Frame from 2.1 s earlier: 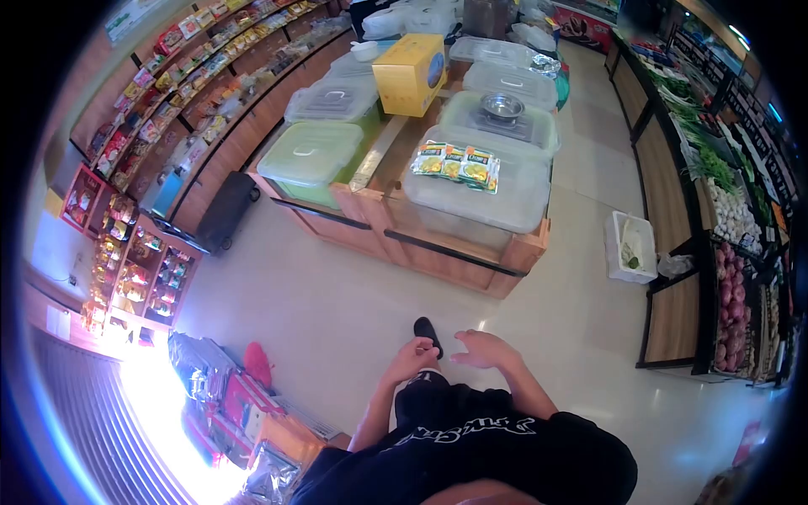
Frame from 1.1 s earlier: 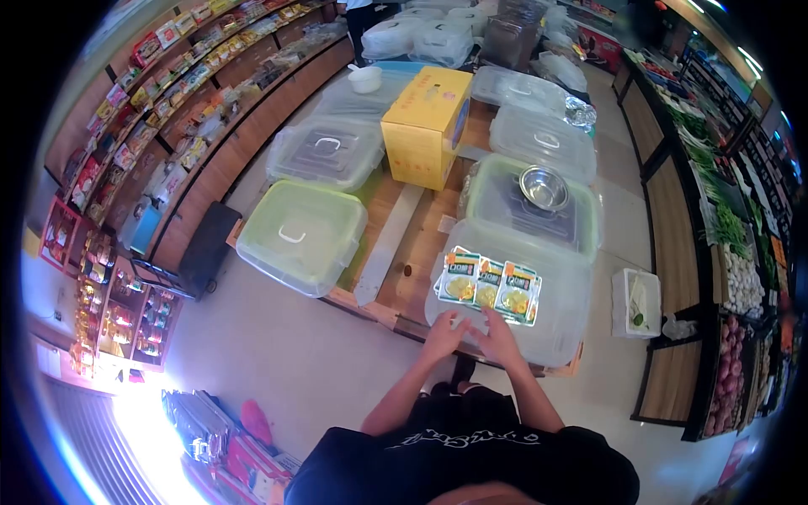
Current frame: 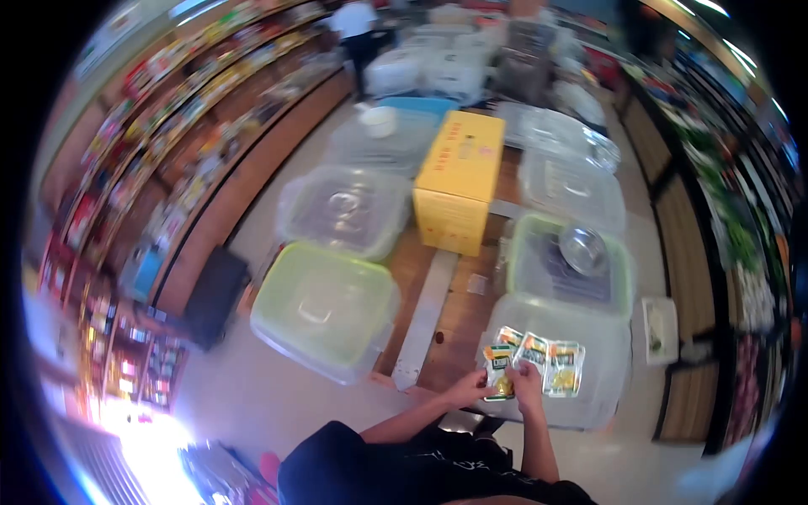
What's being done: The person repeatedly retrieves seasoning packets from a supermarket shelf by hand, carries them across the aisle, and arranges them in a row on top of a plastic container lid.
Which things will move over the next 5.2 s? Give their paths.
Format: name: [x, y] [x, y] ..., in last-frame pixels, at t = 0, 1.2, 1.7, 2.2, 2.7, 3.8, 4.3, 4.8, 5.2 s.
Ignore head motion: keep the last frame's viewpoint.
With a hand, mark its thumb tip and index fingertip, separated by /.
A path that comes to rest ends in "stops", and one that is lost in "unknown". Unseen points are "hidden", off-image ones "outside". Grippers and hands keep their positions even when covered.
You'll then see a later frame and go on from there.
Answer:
green and white seasoning packet: [500, 372] outside outside hidden hidden hidden hidden hidden hidden
left hand: [496, 390]/[499, 378] outside unknown
right hand: [509, 369]/[518, 362] outside outside unknown

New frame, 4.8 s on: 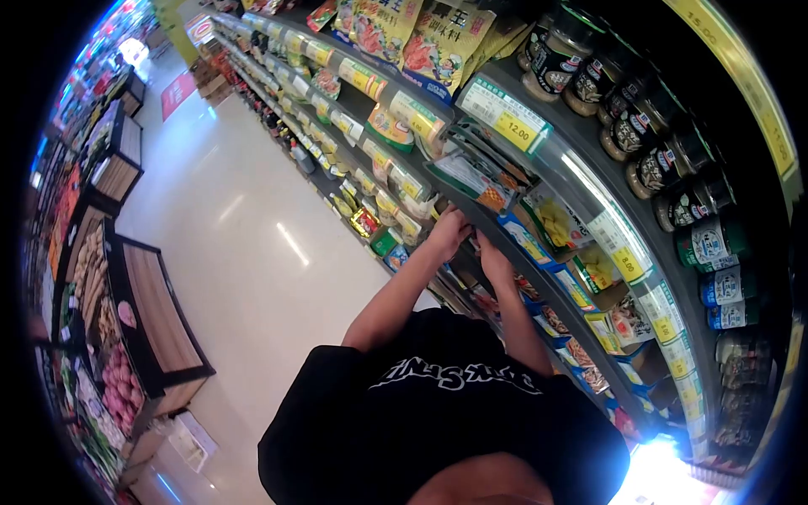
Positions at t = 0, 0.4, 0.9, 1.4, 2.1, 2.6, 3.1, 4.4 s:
left hand: [470, 209]/[475, 204] [432, 300]/[441, 301] [368, 451]/[379, 441] outside outside outside outside outside
right hand: [481, 233]/[479, 234] [462, 281]/[462, 271] [373, 430]/[365, 416] outside outside outside outside outside

